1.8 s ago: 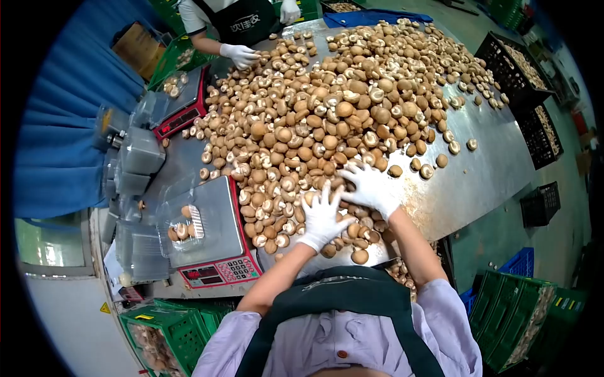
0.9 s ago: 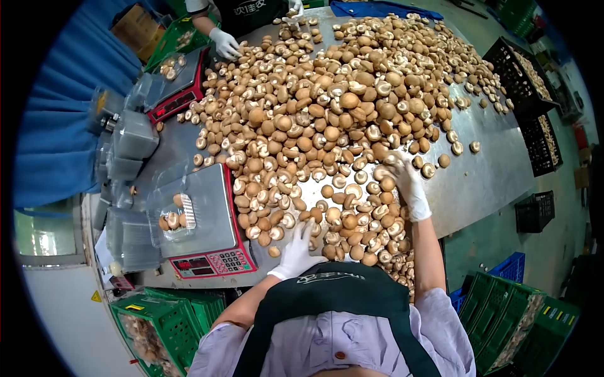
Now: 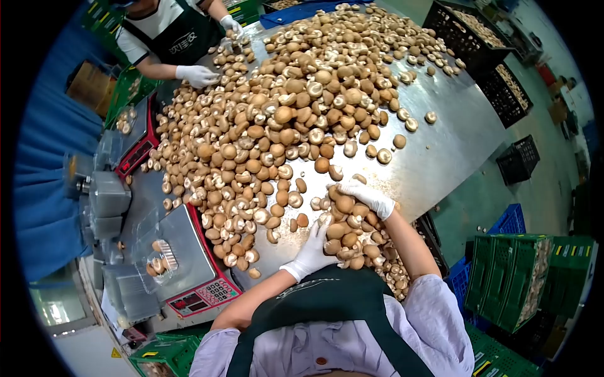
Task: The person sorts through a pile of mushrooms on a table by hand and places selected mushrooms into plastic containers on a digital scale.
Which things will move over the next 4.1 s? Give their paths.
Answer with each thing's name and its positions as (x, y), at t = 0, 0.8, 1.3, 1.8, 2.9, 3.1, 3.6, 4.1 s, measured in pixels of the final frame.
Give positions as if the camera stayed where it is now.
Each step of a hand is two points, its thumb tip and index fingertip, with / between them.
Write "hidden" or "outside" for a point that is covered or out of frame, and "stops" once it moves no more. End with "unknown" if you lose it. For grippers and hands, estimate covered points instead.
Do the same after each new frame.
heap of brown mushrooms: (351, 229) (357, 236) (409, 256) (406, 261) hidden hidden hidden hidden
left hand: (342, 259)/(327, 215) (346, 262)/(331, 220) (385, 279)/(404, 251) (367, 246)/(371, 239) (285, 244)/(291, 242) (282, 234)/(291, 238) (269, 232)/(290, 232) (265, 234)/(279, 232)
right hand: (340, 190)/(337, 179) (359, 202)/(362, 183) (413, 239)/(406, 234) (414, 213)/(415, 202) (332, 175)/(333, 161) (317, 170)/(317, 162) (275, 186)/(276, 169) (291, 204)/(290, 193)

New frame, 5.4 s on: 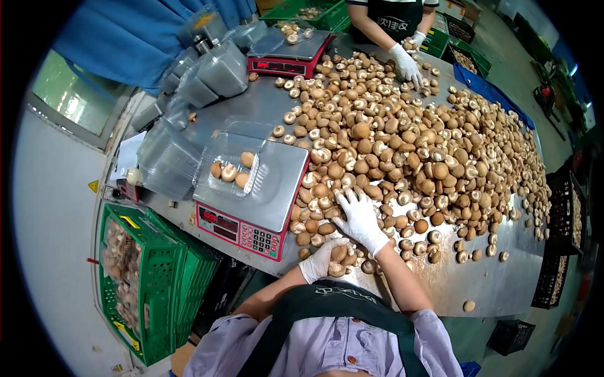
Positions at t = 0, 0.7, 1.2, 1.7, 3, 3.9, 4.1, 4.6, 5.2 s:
small handful of brown mushrooms: (341, 259) (339, 257) (336, 252) (341, 253) (217, 162) (238, 176) (238, 176) hidden hidden
brown mushroom with white stem: hidden hidden hidden hidden (230, 155) (402, 261) (420, 290) (477, 366) (435, 344)
left hand: (342, 238)/(352, 245) (340, 239)/(358, 242) (331, 240)/(350, 226) (338, 247)/(353, 232) (209, 162)/(203, 144) (224, 182)/(223, 168) (239, 177)/(238, 161) (373, 313)/(388, 306) (375, 316)/(393, 309)
right hand: (338, 216)/(339, 192) (350, 203)/(350, 191) (357, 241)/(355, 224) (379, 250)/(381, 239) (231, 157)/(238, 152) (403, 266)/(398, 256) (415, 298)/(413, 287) (478, 370)/(475, 361) (434, 345)/(431, 344)

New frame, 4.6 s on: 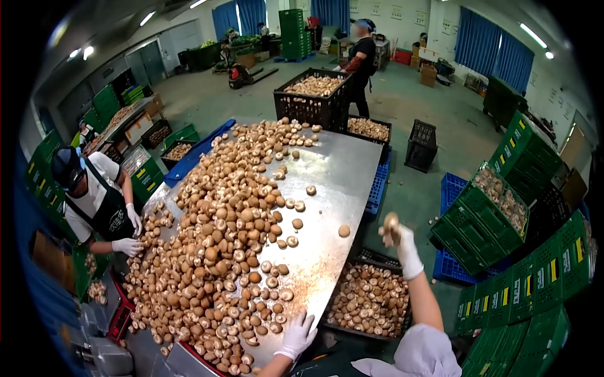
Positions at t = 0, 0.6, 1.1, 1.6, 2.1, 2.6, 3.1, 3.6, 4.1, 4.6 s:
brown mushroom with white stem: (391, 223) (382, 258) (375, 256) (388, 251) hidden hidden hidden hidden hidden hidden
left hand: (316, 330)/(312, 317) (318, 329)/(314, 314) (317, 329)/(314, 315) (313, 329)/(310, 316) (309, 325)/(309, 315) (309, 323)/(310, 314) (310, 319)/(311, 309) (310, 323)/(310, 314) stops
right hand: (395, 222)/(385, 228) (381, 259)/(383, 261) (374, 257)/(373, 254) (390, 255)/(391, 249) (390, 242)/(397, 238) (349, 158)/(347, 145) (321, 129)/(324, 123) (318, 139)/(320, 127) (319, 175)/(320, 163) (332, 261)/(331, 252)

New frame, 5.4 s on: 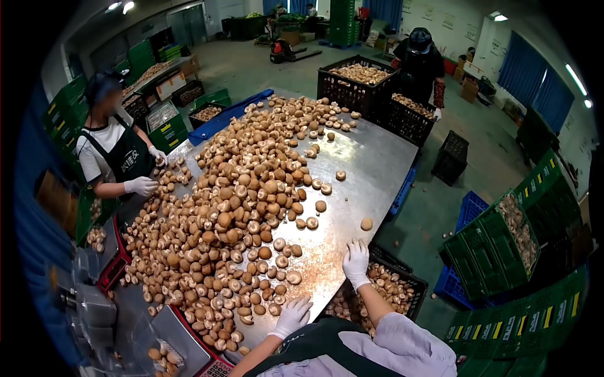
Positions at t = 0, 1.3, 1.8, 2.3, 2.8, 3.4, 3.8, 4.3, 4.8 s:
left hand: (309, 313)/(312, 304) (274, 302)/(254, 289) (282, 320)/(267, 305) (251, 311)/(234, 298) (270, 315)/(254, 303) (260, 292)/(242, 280) (271, 307)/(258, 297) (262, 304)/(253, 293) (249, 295)/(255, 291)
right hand: (348, 252)/(350, 242) (288, 259)/(286, 244) (280, 285)/(273, 271) (274, 251)/(270, 241) (278, 263)/(275, 255) (261, 261)/(261, 257) (262, 255)/(259, 252) (229, 227)/(226, 213) (253, 245)/(249, 235)

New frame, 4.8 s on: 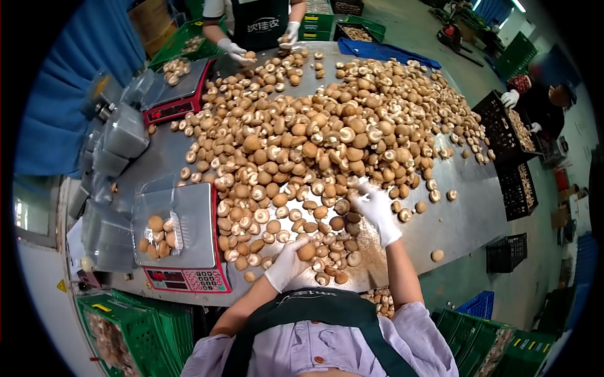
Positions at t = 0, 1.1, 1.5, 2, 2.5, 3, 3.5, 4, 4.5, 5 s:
large handful of brown mushrooms: (306, 252) (330, 256) (325, 259) (321, 264) (323, 265) (323, 266) (332, 254) (322, 256) (307, 257) (307, 257)
left hand: (305, 237)/(312, 236) (332, 241)/(343, 239) (327, 242)/(337, 240) (323, 243)/(339, 249) (323, 251)/(337, 251) (323, 247)/(340, 251) (330, 231)/(343, 234) (326, 241)/(334, 237) (324, 226)/(324, 211) (332, 214)/(331, 197)
right hand: (351, 198)/(354, 184) (372, 211)/(369, 204) (374, 191)/(383, 175) (393, 196)/(396, 186) (376, 186)/(379, 169) (391, 196)/(391, 189) (344, 229)/(342, 221) (383, 199)/(388, 193) (401, 203)/(403, 194) (408, 201)/(402, 197)

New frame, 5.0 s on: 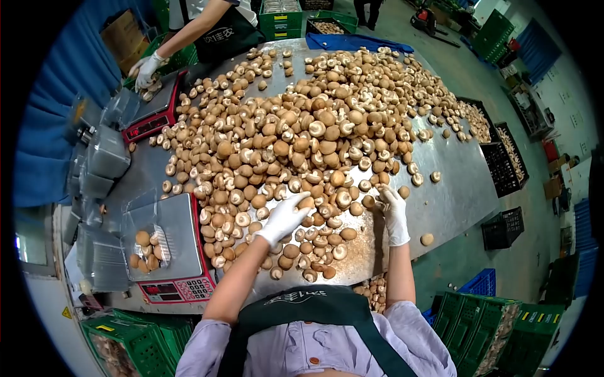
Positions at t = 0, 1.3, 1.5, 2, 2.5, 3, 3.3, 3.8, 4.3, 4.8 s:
large handful of brown mushrooms: (289, 255) (293, 259) (297, 257) (292, 240) (280, 246) (241, 266) (143, 270) (131, 253) (123, 261) (123, 261)
left hand: (309, 210)/(307, 193) (294, 247)/(303, 235) (289, 237)/(307, 232) (278, 226)/(300, 223) (279, 229)/(290, 231) (237, 251)/(254, 244) (138, 266)/(148, 246) (133, 252)/(124, 239) (111, 260)/(107, 250) (118, 258)/(109, 246)
right hand: (387, 188)/(381, 185) (340, 178)/(338, 174) (359, 178)/(349, 176) (309, 220)/(297, 207) (282, 241)/(285, 216) (249, 253)/(244, 229) (249, 248)/(241, 230) (208, 247)/(205, 238) (203, 245)/(200, 236) (155, 238)/(145, 222)

